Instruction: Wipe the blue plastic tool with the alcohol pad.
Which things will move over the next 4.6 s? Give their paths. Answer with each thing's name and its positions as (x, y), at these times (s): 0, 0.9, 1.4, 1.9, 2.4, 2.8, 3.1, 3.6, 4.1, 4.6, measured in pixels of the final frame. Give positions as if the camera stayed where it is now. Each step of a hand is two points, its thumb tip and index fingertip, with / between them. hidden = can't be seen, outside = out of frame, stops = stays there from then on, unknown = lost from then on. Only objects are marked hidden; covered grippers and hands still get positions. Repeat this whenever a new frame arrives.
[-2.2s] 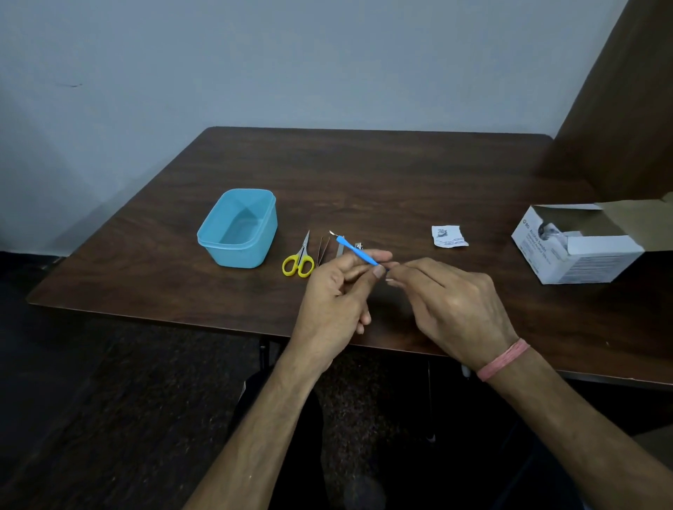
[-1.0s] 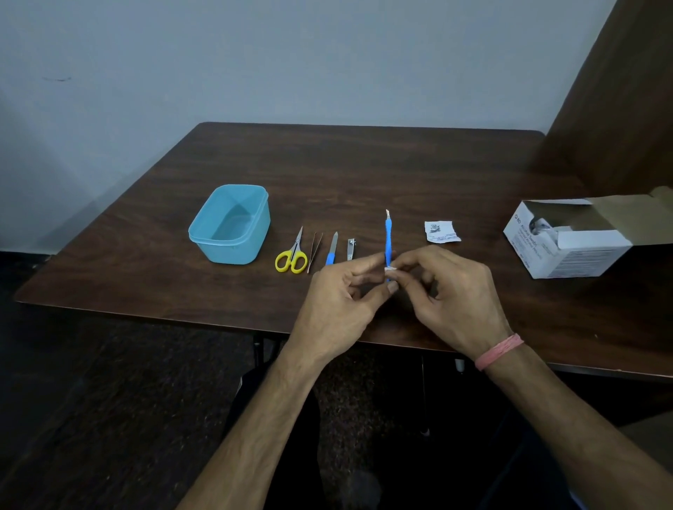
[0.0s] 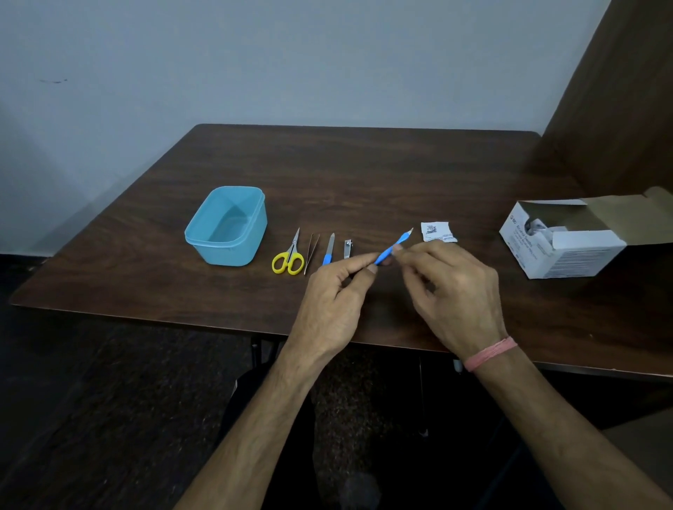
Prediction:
blue plastic cuticle tool: (383, 257) (387, 258) (385, 258) (386, 257) (390, 262) (389, 258) (388, 259) (379, 256) (387, 266) (391, 276)
small white alcohol pad: (396, 249) (392, 253) (406, 244) (421, 244) (415, 239) (423, 232) (420, 234) (419, 246) (418, 243) (400, 266)
left hand: (367, 264)/(388, 254) (371, 262)/(390, 252) (366, 265)/(388, 265) (365, 262)/(388, 266) (373, 262)/(397, 272) (366, 260)/(391, 282) (367, 262)/(391, 283) (365, 264)/(388, 267) (372, 269)/(396, 275) (377, 281)/(400, 291)
right hand: (417, 258)/(403, 248) (411, 261)/(397, 251) (419, 251)/(414, 251) (430, 249)/(427, 243) (427, 246)/(424, 240) (437, 240)/(431, 232) (433, 242)/(427, 238) (422, 254)/(420, 242) (429, 249)/(424, 241) (417, 271)/(406, 262)

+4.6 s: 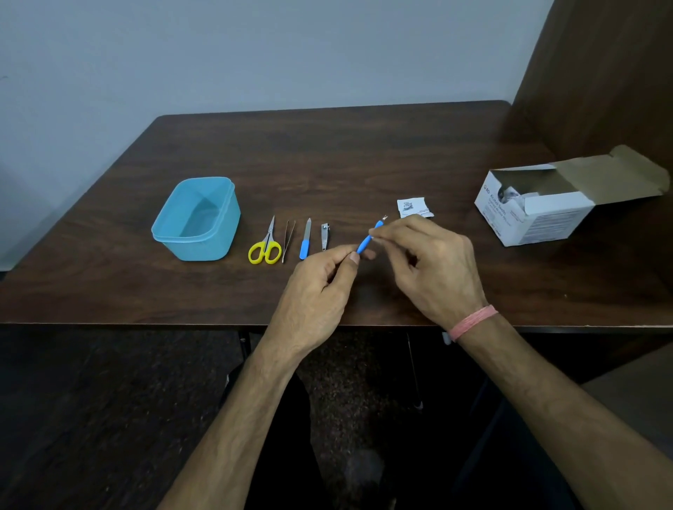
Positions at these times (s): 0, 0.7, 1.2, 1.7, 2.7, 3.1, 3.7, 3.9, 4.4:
small white alcohol pad: (372, 233) (400, 218) (387, 223) (378, 227) (379, 229) (368, 237) (373, 231) (374, 231) (363, 245)
left hand: (350, 251)/(374, 258) (352, 253)/(376, 258) (353, 250)/(377, 253) (348, 249)/(372, 255) (350, 251)/(374, 259) (345, 249)/(371, 260) (347, 250)/(370, 255) (336, 261)/(369, 256) (337, 261)/(372, 257)
right hand: (389, 237)/(377, 229) (407, 218)/(402, 215) (396, 224)/(393, 219) (392, 228)/(387, 225) (394, 229)/(385, 222) (385, 236)/(374, 230) (387, 229)/(380, 224) (389, 230)/(382, 224) (384, 241)/(371, 237)

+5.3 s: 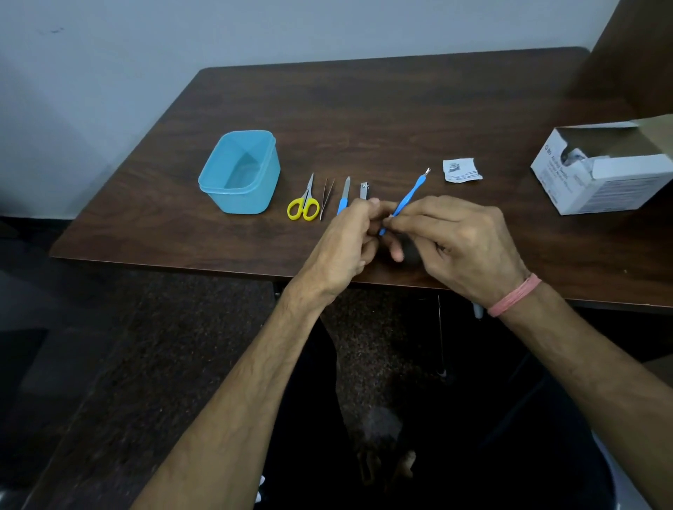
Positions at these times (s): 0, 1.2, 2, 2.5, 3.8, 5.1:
blue plastic cuticle tool: (403, 204) (389, 184) (408, 192) (413, 197) (417, 207) (410, 204)
small white alcohol pad: (387, 222) (391, 223) (401, 208) (407, 201) (447, 176) (433, 182)
left hand: (369, 200)/(408, 215) (383, 201)/(390, 210) (393, 214)/(405, 202) (395, 215)/(415, 206) (401, 218)/(419, 226) (395, 209)/(415, 214)
right hand: (419, 216)/(394, 218) (408, 216)/(397, 210) (416, 209)/(411, 204) (422, 201)/(420, 194) (455, 180)/(455, 171) (443, 188)/(437, 177)

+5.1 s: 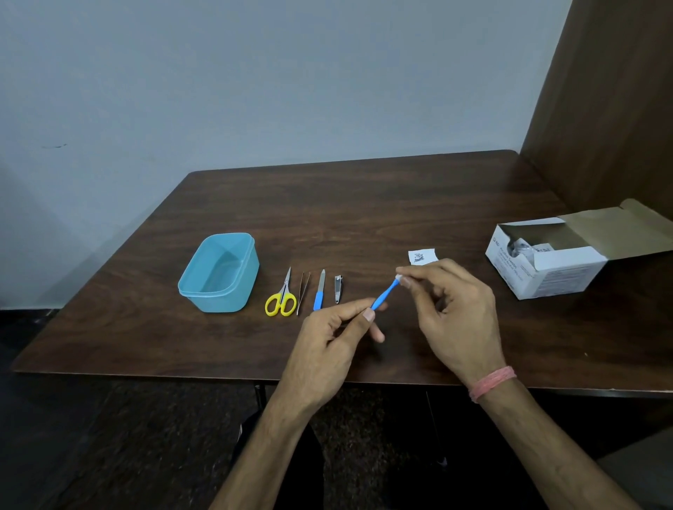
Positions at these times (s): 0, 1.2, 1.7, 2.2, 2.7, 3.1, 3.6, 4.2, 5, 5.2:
small white alcohol pad: (399, 278) (393, 284) (389, 286) (390, 284) (391, 285) (391, 287) (377, 301) stops
left hand: (366, 305)/(385, 309) (354, 300)/(374, 301) (350, 298)/(372, 301) (355, 297)/(376, 300) (354, 295)/(375, 297) (355, 295)/(376, 297) (359, 298)/(374, 303) (366, 306)/(376, 304) (363, 301)/(377, 305) (359, 297)/(372, 303)
right hand: (408, 282)/(401, 273) (406, 289)/(401, 284) (402, 292)/(396, 286) (397, 294)/(397, 289) (402, 292)/(396, 281) (400, 291)/(397, 284) (387, 304)/(387, 301) (384, 311)/(381, 296) (384, 312)/(383, 307) (387, 308)/(387, 307)

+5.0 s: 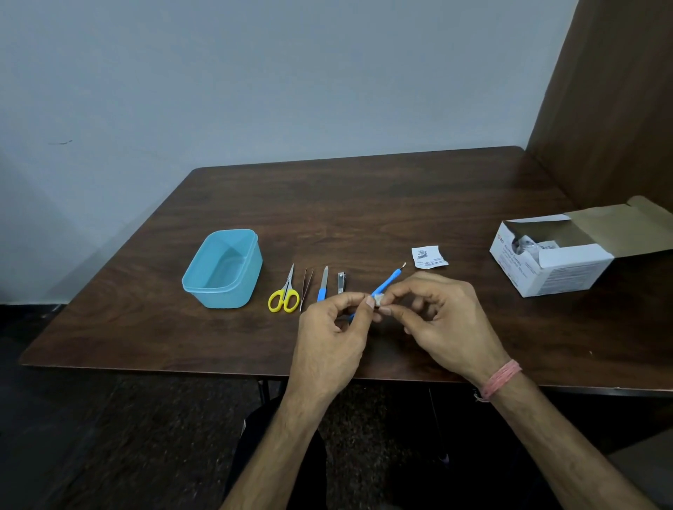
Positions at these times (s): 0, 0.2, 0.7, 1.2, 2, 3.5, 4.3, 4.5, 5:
small white alcohol pad: (379, 300) (380, 294) (384, 297) (392, 291) (395, 287) (402, 284) (400, 288) (384, 298) (391, 291)
left hand: (366, 298)/(380, 301) (362, 293)/(375, 300) (368, 298)/(380, 294) (372, 303)/(384, 307) (367, 299)/(381, 311) (350, 293)/(366, 298) (357, 297)/(372, 302) (363, 300)/(377, 307) (370, 306)/(378, 293)
right hand: (387, 309)/(386, 304) (390, 305)/(390, 303) (392, 297)/(395, 294) (395, 291)/(398, 288) (403, 288)/(393, 279) (413, 284)/(406, 276) (409, 287)/(401, 280) (393, 296)/(386, 288) (400, 292)/(392, 282)

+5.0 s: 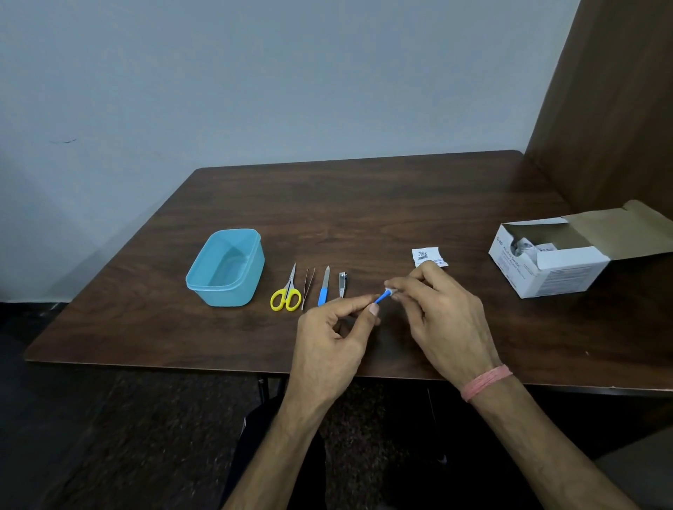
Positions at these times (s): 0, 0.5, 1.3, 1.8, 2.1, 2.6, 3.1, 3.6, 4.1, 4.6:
blue plastic cuticle tool: (381, 298) (380, 298) (382, 288) (398, 287) (394, 285) (390, 292) (340, 276) (228, 203) (229, 253) (226, 261)
small white alcohol pad: (391, 290) (393, 292) (378, 303) (422, 268) (425, 263) (421, 266) (376, 273) (366, 273) (360, 283) (358, 282)
left hand: (371, 305)/(379, 293) (373, 304)/(376, 293) (374, 318)/(375, 279) (375, 305)/(376, 294) (366, 301)/(369, 299) (366, 303)/(369, 301) (340, 283)/(341, 283) (233, 221)/(231, 221) (216, 260)/(213, 259) (223, 269)/(203, 256)
right hand: (401, 291)/(393, 282) (406, 291)/(396, 284) (395, 299)/(383, 294) (426, 276)/(418, 267) (431, 273)/(424, 265) (423, 274)/(423, 268) (376, 282)/(376, 277) (364, 282)/(368, 279) (358, 290)/(361, 288) (358, 290)/(360, 287)

